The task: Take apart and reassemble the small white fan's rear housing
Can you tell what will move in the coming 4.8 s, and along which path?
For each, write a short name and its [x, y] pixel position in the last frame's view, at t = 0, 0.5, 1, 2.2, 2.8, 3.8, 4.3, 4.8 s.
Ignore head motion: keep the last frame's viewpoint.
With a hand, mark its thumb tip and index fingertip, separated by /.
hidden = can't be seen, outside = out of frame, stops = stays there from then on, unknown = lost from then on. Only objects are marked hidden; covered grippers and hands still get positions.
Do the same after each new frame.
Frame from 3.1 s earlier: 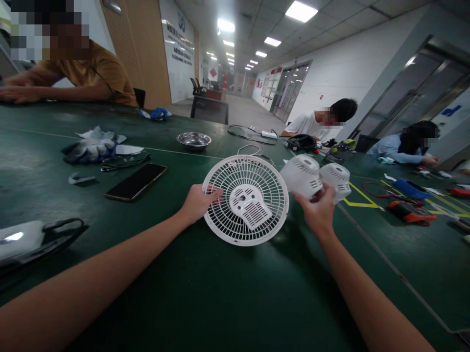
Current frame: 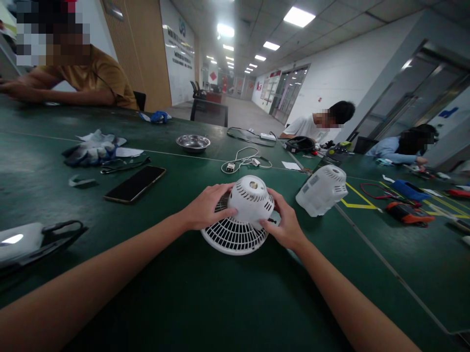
white round fan grille with motor: [235, 224] [232, 241] [232, 241] [241, 228] [238, 224] [243, 209] [248, 202] [247, 206]
white vented motor cover: [251, 200] [254, 208] [252, 208] [247, 212] [253, 206] [265, 187] [284, 188] [297, 188]
left hand: [236, 210]/[238, 186] [240, 223]/[235, 210] [240, 225]/[243, 204] [239, 236]/[246, 190] [236, 212]/[236, 180] [198, 181]/[217, 186] [223, 195]/[222, 197] [223, 195]/[221, 201]
right hand: [258, 220]/[264, 188] [266, 229]/[263, 193] [256, 229]/[261, 190] [258, 238]/[255, 197] [258, 230]/[267, 188] [270, 205]/[271, 193] unknown

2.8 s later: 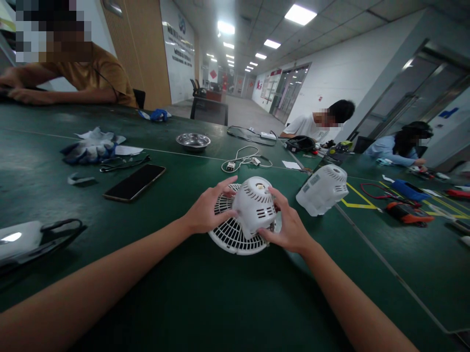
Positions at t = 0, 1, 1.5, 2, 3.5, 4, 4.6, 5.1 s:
white round fan grille with motor: [239, 223] [244, 208] [249, 201] [248, 205] [238, 193] stops
white vented motor cover: [254, 205] [265, 186] [284, 187] [298, 187] [289, 198] hidden hidden hidden
white vented motor cover: hidden hidden hidden hidden hidden [338, 175] [350, 172] [284, 190]
stack of white motor covers: [322, 191] [322, 191] [322, 191] [322, 191] [312, 178] [324, 186] [320, 188] [320, 188]
left hand: [237, 211]/[237, 179] [199, 180]/[217, 184] [223, 194]/[222, 196] [224, 194]/[222, 200] [217, 189]/[216, 189] stops
right hand: [258, 229]/[268, 187] [271, 204]/[272, 193] unknown

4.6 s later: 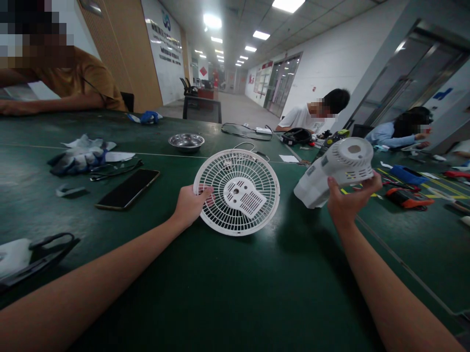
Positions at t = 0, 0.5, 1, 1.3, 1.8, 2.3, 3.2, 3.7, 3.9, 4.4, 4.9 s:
white round fan grille with motor: [236, 193] [237, 193] [238, 193] [240, 195] [236, 212] [233, 213] [232, 220] [231, 236] [231, 235] [230, 235] [236, 221]
white vented motor cover: [349, 162] [282, 186] [274, 186] [274, 186] [274, 186] [274, 186] [247, 195] [248, 203] stops
left hand: [213, 189]/[213, 189] [213, 189]/[213, 189] [217, 192]/[216, 193] [216, 190]/[216, 194] [199, 173]/[221, 190] [216, 191]/[221, 191] [227, 198]/[229, 180] [236, 219]/[238, 203] [236, 217]/[237, 202] [238, 221]/[236, 202] [235, 215]/[234, 177]
right hand: [327, 179]/[366, 170] [274, 197]/[289, 188] [283, 190]/[280, 188] [265, 197]/[252, 201] [263, 210]/[271, 197] [276, 197]/[287, 180] [255, 212]/[263, 180] [256, 220]/[261, 180] [254, 218]/[260, 179] [253, 221]/[259, 180] [250, 225]/[258, 183]

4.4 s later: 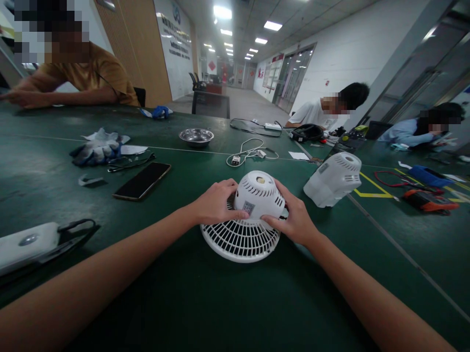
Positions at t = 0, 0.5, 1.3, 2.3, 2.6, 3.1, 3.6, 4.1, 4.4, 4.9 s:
white round fan grille with motor: [240, 230] [246, 216] [246, 215] [248, 205] [247, 206] [258, 195] [254, 194] [244, 184] stops
white vented motor cover: [259, 198] [258, 197] [256, 196] [264, 187] [267, 187] [270, 196] [301, 180] [301, 191] stops
stack of white motor covers: [332, 180] [332, 180] [332, 180] [332, 180] [332, 180] [332, 180] [332, 180] [339, 177] [334, 173] [339, 165]
left hand: [249, 216]/[246, 197] [245, 210]/[245, 172] [252, 224]/[248, 171] [225, 180]/[223, 168] [220, 177]/[223, 169] [235, 187]/[234, 186] [232, 187]/[230, 188] [223, 183]/[222, 181] stops
right hand: [263, 217]/[271, 176] [260, 220]/[270, 178] [267, 224]/[265, 182] [274, 204]/[284, 172] [264, 209]/[282, 174] [286, 193]/[263, 194] [293, 192]/[309, 171] [327, 183]/[355, 165] [315, 190]/[338, 184] [318, 179]/[341, 175]

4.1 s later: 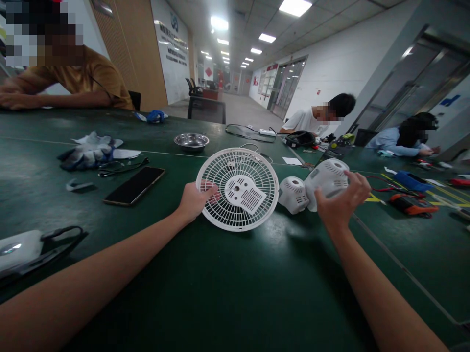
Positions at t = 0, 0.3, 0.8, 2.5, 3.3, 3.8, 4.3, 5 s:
white round fan grille with motor: [237, 189] [237, 190] [237, 189] [236, 190] [237, 189] [242, 191] [240, 209] [234, 216]
white vented motor cover: hidden hidden [346, 159] hidden [283, 188] stops
stack of white motor covers: [327, 183] [324, 178] [326, 171] [327, 184] stops
left hand: [217, 187]/[216, 186] [217, 187]/[216, 185] [218, 187]/[217, 186] [218, 188]/[217, 186] [218, 187]/[216, 186] [219, 187]/[218, 187] [205, 174]/[221, 186] [219, 191]/[224, 191]
right hand: [317, 188]/[342, 171] [306, 194]/[328, 188] [309, 184]/[330, 180] unknown

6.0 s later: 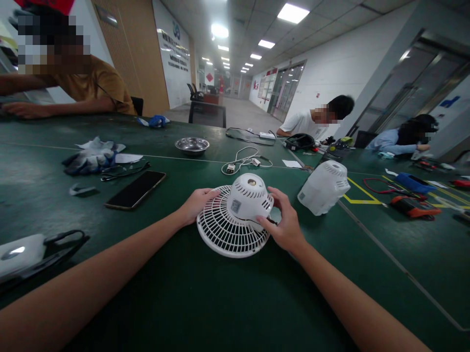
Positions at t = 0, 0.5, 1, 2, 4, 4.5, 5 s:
white round fan grille with motor: [234, 223] [234, 230] [233, 236] [241, 225] [253, 206] stops
white vented motor cover: [250, 198] [251, 203] [252, 206] [250, 207] hidden [268, 198] [287, 188]
left hand: [220, 191]/[223, 191] [238, 221]/[239, 198] [239, 224]/[241, 202] [243, 237]/[241, 181] [231, 200]/[231, 198] [231, 201]/[231, 203] [230, 201]/[229, 202]
right hand: [258, 217]/[268, 189] [261, 219]/[264, 189] [258, 225]/[262, 188] [260, 234]/[260, 192] unknown

